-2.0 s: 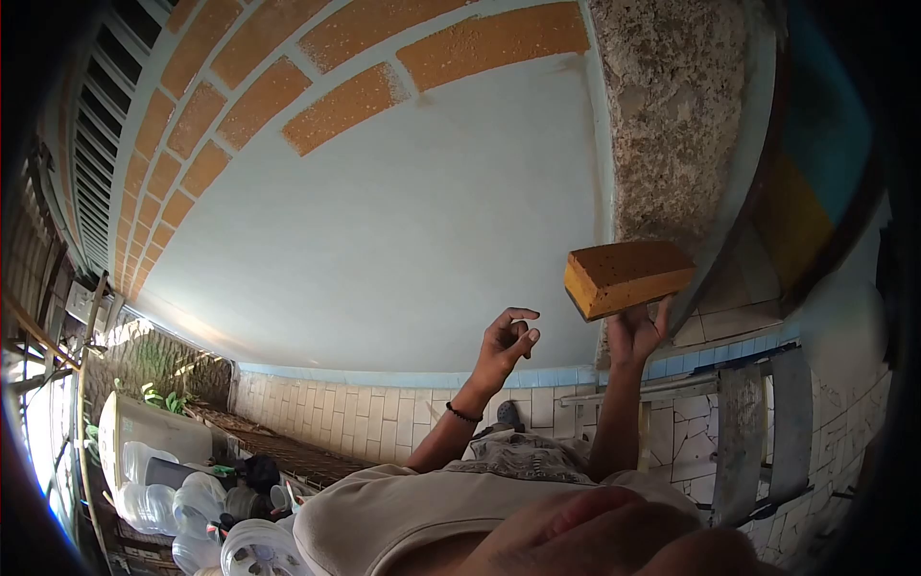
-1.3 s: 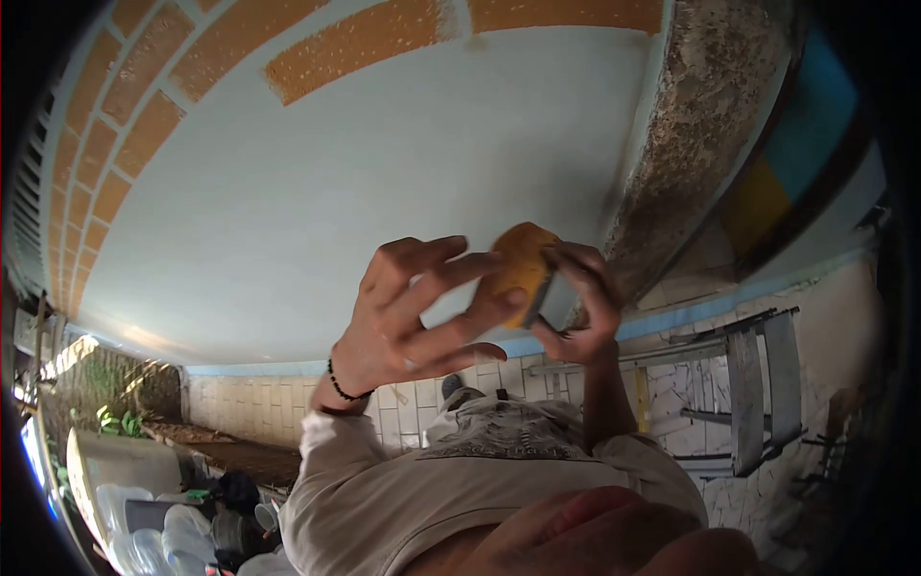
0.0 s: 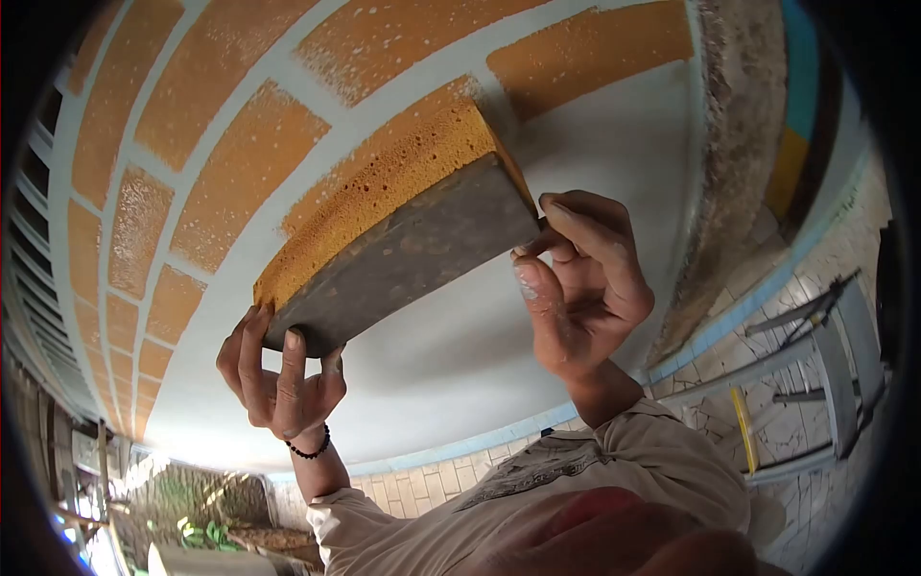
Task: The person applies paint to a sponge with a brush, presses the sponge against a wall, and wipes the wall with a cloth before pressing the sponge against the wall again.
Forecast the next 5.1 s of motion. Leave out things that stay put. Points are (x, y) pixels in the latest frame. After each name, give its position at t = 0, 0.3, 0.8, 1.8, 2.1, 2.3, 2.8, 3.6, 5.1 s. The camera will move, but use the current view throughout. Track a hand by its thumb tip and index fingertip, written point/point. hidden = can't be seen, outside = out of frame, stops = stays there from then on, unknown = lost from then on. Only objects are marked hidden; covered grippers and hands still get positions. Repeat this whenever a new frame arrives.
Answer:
orange sponge block with dark backing: (396, 230) (425, 188) (419, 177) (415, 174) (415, 173) (416, 170) (422, 167) (398, 176) (339, 214)
left hand: (329, 342)/(290, 320) (341, 317)/(303, 283) (342, 298)/(309, 264) (335, 287)/(318, 255) (339, 285)/(315, 251) (361, 278)/(323, 254) (368, 271)/(344, 240) (366, 261)/(358, 231) (370, 261)/(356, 244)
right hand: (519, 259)/(549, 204) (516, 210)/(541, 173) (503, 189)/(525, 159) (506, 180)/(524, 150) (509, 176)/(526, 152) (502, 172)/(526, 152) (499, 169)/(523, 153) (497, 147)/(500, 125) (377, 235)/(352, 228)

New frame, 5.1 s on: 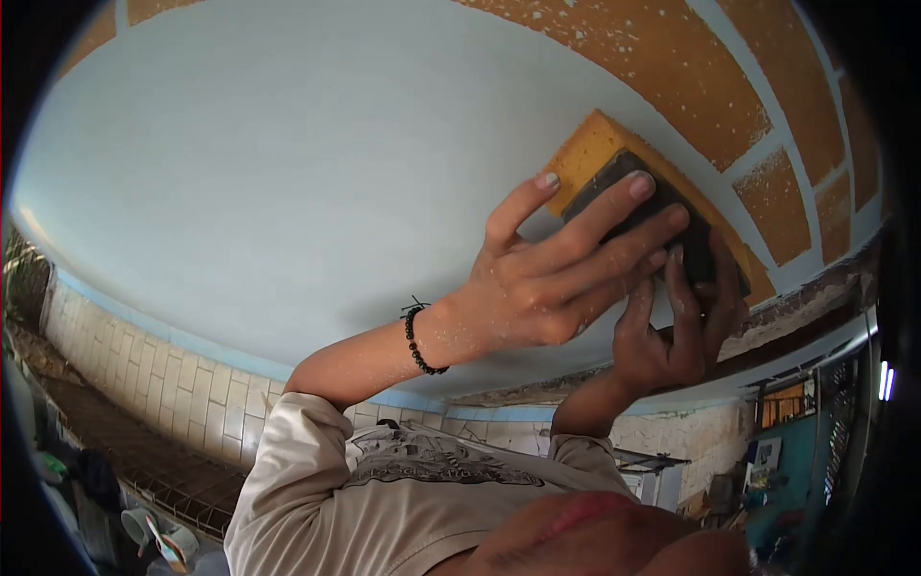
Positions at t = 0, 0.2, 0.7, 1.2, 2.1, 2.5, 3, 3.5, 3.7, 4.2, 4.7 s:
orange sponge block with dark backing: (655, 209) (648, 204) (652, 205) (652, 212) (677, 244) (677, 289) (165, 382) (70, 328) (69, 329) (93, 296) (52, 293)
left hand: (628, 267)/(651, 253) (627, 258)/(644, 247) (633, 251)/(637, 246) (617, 242)/(653, 252) (482, 379)/(485, 363) (380, 417)/(348, 407) (134, 382)/(114, 349) (346, 570)/(394, 566) (217, 480)/(234, 482) (26, 310)/(22, 288) unknown
right hand: (651, 258)/(667, 245) (649, 253)/(665, 239) (658, 273)/(701, 266) (670, 271)/(704, 267) (670, 286)/(703, 278) (673, 332)/(703, 345) (236, 413)/(242, 379) (80, 346)/(77, 311) (80, 334)/(74, 317) (106, 283)/(90, 294) (57, 286)/(50, 304)

